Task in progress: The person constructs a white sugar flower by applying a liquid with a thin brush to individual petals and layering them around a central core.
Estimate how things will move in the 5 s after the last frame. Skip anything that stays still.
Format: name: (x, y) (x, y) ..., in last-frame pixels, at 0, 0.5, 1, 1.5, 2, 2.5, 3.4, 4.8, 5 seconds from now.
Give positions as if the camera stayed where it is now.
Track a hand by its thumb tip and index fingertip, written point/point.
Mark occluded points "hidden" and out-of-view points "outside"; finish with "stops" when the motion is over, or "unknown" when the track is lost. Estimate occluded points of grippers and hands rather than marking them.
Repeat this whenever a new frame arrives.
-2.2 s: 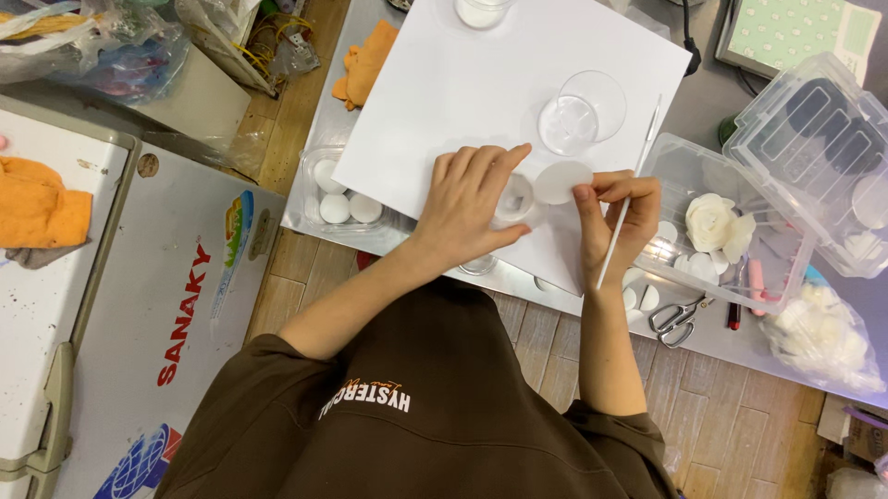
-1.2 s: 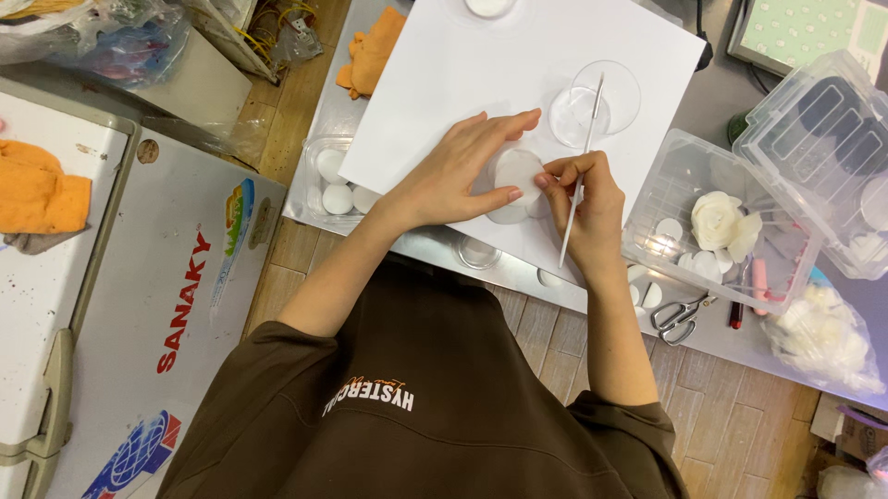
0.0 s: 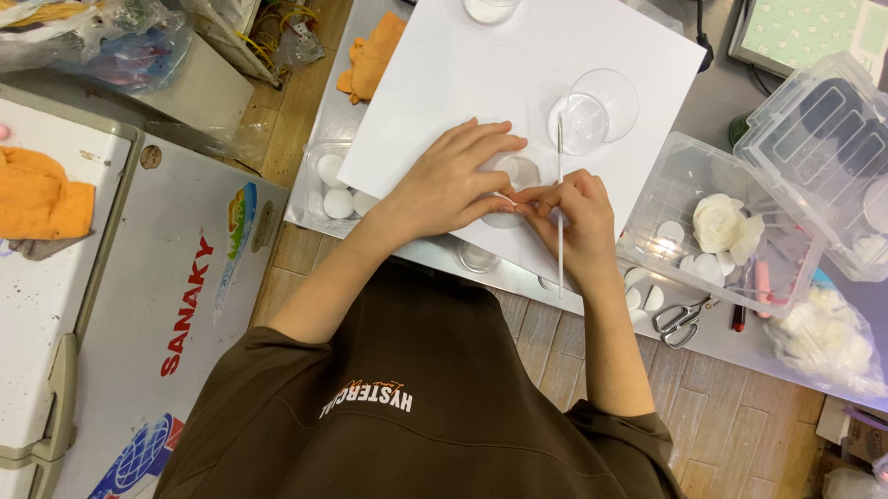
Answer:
thin white brush: (561, 205) (559, 208) (567, 207) (652, 108) (639, 225) (627, 233) (644, 95) (622, 171) (619, 172)
right hand: (520, 209)/(544, 217) (523, 212)/(546, 223) (530, 208)/(542, 184) (610, 103)/(617, 120) (607, 207)/(595, 209) (589, 206)/(581, 216) (619, 79)/(636, 97) (590, 166)/(569, 180) (591, 168)/(569, 183)

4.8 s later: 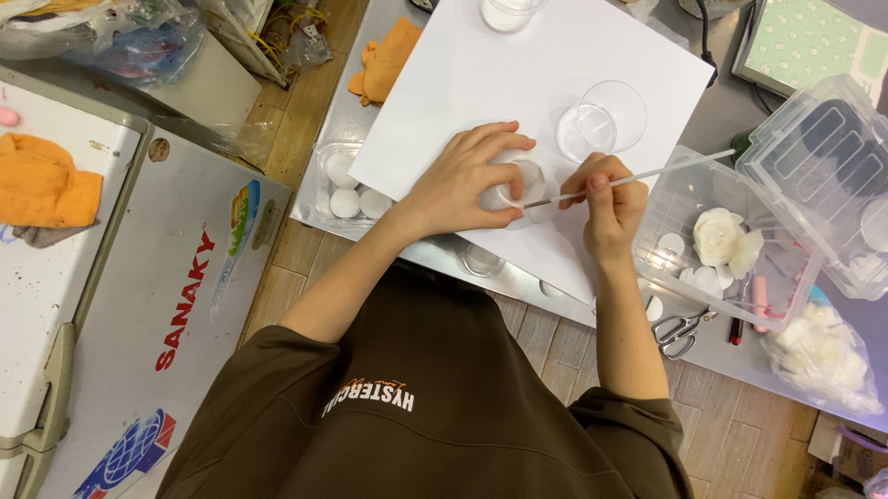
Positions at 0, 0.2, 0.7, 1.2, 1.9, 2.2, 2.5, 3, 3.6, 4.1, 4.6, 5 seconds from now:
thin white brush: (627, 179) (624, 180) (680, 204) (671, 114) (694, 232) (678, 240) (662, 268) (605, 216) (586, 178) (580, 174) (582, 177) (565, 191)
white sugar flower: (519, 187) (520, 187) (514, 186) (515, 196) (515, 196) (515, 196) (515, 196) (515, 196) (506, 191) (501, 190) (503, 187) (506, 182)
round white petal: hidden hidden hidden hidden hidden hidden (314, 170) (539, 217) (522, 192) (512, 186) (507, 183) (506, 205)
left hand: (514, 218)/(503, 201) (514, 218)/(504, 202) (521, 206)/(532, 144) (389, 136)/(381, 104) (359, 189)/(345, 166) (347, 184)/(345, 169) (322, 150)/(322, 144) (517, 237)/(517, 242) (519, 199)/(514, 151) (509, 201)/(504, 154) (507, 205)/(503, 157) (507, 207)/(497, 200)
right hand: (596, 173)/(575, 187) (597, 175)/(574, 189) (667, 190)/(635, 187) (633, 111)/(648, 135) (692, 218)/(689, 210) (676, 219)/(663, 209) (667, 236)/(647, 214) (553, 219)/(585, 228) (534, 193)/(565, 194) (525, 189)/(553, 196) (519, 192)/(548, 195) (521, 215)/(538, 219)

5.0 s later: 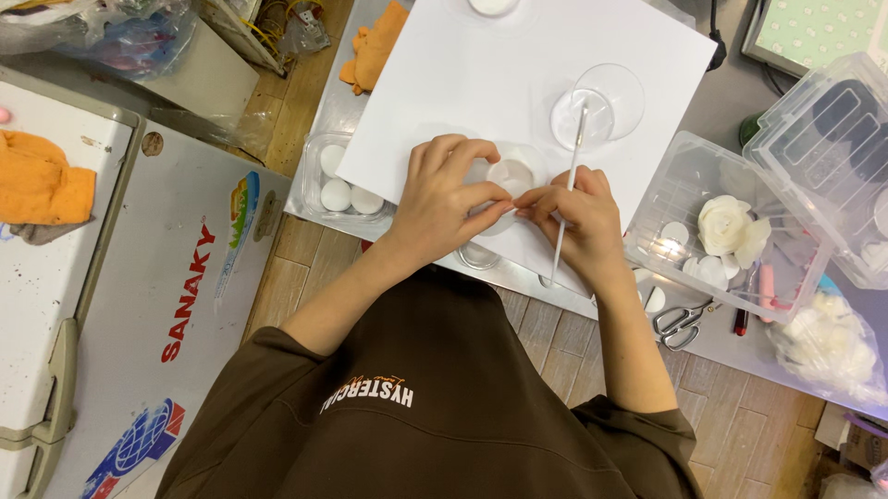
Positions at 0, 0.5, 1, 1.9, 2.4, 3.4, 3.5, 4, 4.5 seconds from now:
thin white brush: (569, 191) (569, 196) (560, 194) (574, 189) (649, 172) (611, 249) (609, 248) (619, 213) (624, 220)
right hand: (524, 216)/(540, 221) (516, 226)/(527, 213) (515, 219)/(517, 207) (529, 215)/(528, 201) (638, 154)/(639, 130) (543, 222)/(546, 225) (541, 220)/(543, 224) (562, 188)/(559, 201) (556, 199)/(553, 210)

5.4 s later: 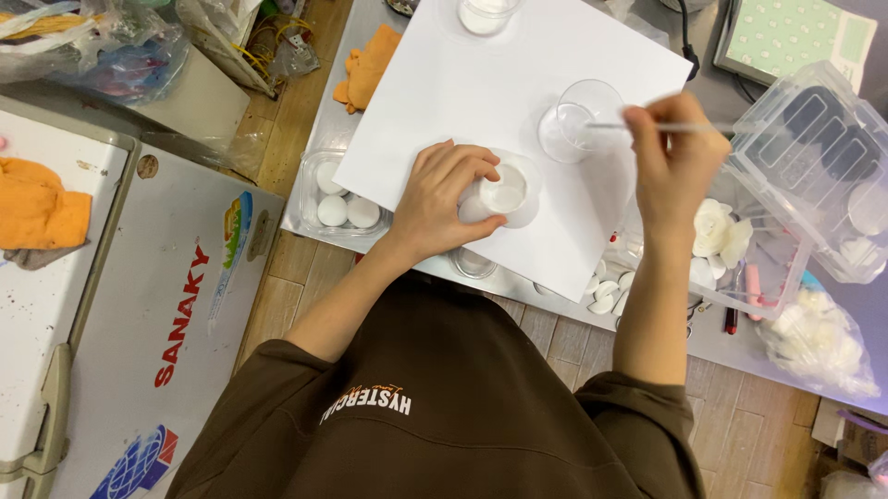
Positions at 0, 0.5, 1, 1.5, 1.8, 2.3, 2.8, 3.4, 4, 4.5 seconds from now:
thin white brush: (669, 128) (609, 207) (626, 205) (639, 204) (644, 209) (613, 255) (631, 257) (641, 261) (610, 286) (571, 244)
white sugar flower: (502, 190) (499, 189) (499, 190) (502, 191) (502, 189) (504, 188) (504, 187) (505, 197) (489, 219) (496, 230)
left hand: (499, 220)/(489, 180) (499, 221)/(492, 174) (501, 221)/(493, 174) (501, 221)/(493, 174) (500, 221)/(494, 171) (502, 221)/(496, 168) (503, 235)/(499, 154) (510, 247)/(512, 173) (424, 164)/(531, 174) (431, 167)/(541, 188)
right hand: (614, 112)/(633, 128) (559, 196)/(548, 204) (581, 189)/(571, 205) (600, 182)/(586, 199) (610, 185)/(591, 200) (571, 231)/(570, 226) (606, 233)/(589, 234) (634, 242)/(613, 234) (567, 257)/(586, 251) (523, 226)/(538, 218)

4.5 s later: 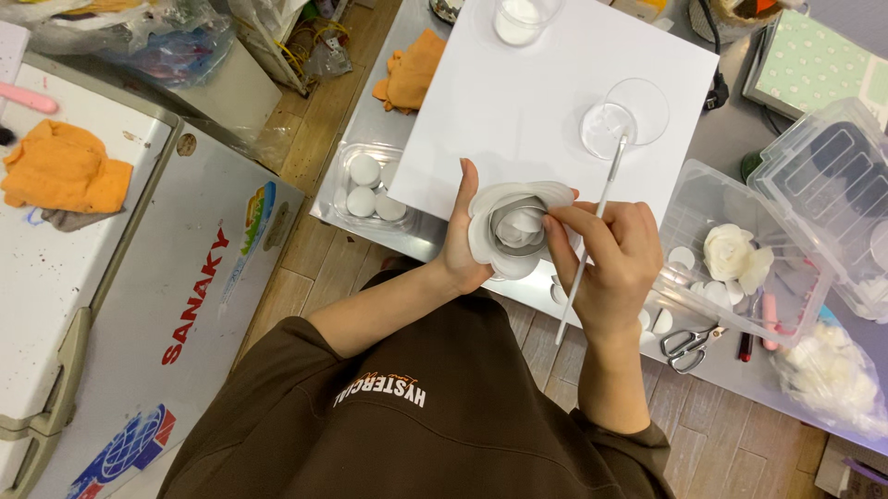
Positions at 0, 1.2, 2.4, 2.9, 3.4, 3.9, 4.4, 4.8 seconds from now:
thin white brush: (591, 238) (562, 202) (528, 225) (540, 218) (577, 198) (573, 209) (708, 269) (664, 296)
white sugar flower: (518, 226) (523, 196) (502, 213) (519, 191) (526, 163) (527, 168) (517, 173) (502, 206)
metal ring cutter: (519, 225) (525, 190) (501, 216) (509, 203) (518, 183) (514, 199) (670, 233) (650, 254)
left hand: (460, 160)/(564, 188) (505, 182)/(540, 139) (519, 182)/(544, 162) (521, 174)/(538, 123) (502, 178)/(525, 125) (500, 160)/(525, 132) (462, 120)/(515, 140) (472, 171)/(515, 186)
right hand: (546, 219)/(561, 211) (545, 181)/(552, 179) (528, 199)/(518, 194) (532, 193)/(527, 185) (547, 180)/(558, 169) (542, 186)/(549, 184) (712, 233)/(695, 247) (671, 257)/(663, 261)

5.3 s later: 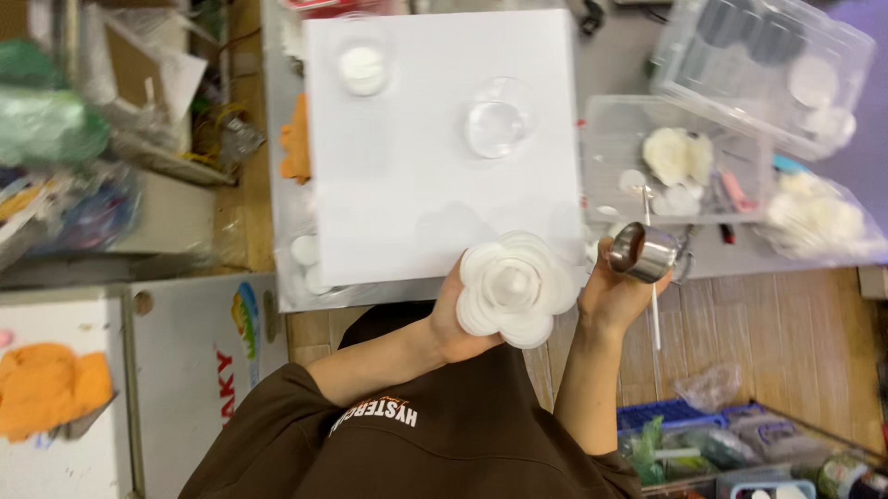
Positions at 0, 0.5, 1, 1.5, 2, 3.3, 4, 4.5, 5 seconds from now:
thin white brush: (652, 270) (661, 174) (759, 253) outside (606, 139) (617, 218) (602, 242) (607, 263) (605, 303)
white sugar flower: (513, 287) (444, 303) (451, 285) (481, 249) (406, 213) (514, 226) (506, 253) (505, 236) (506, 229)
metal ring cutter: (642, 252) (639, 148) (716, 278) (815, 335) hidden hidden hidden hidden hidden
left hand: (477, 244)/(532, 256) (403, 277)/(454, 270) (401, 271)/(455, 262) (428, 253)/(474, 239) (355, 229)/(394, 191) (456, 182)/(522, 193) (475, 198)/(530, 219) (472, 193)/(526, 212) (456, 187)/(512, 196)
right hand: (646, 244)/(649, 246) (647, 150)/(646, 152) (710, 266)/(718, 270) outside/(874, 297) (586, 133)/(589, 130) (596, 219)/(578, 203) (536, 241)/(544, 225) (530, 250)/(561, 230) (549, 294)/(568, 259)

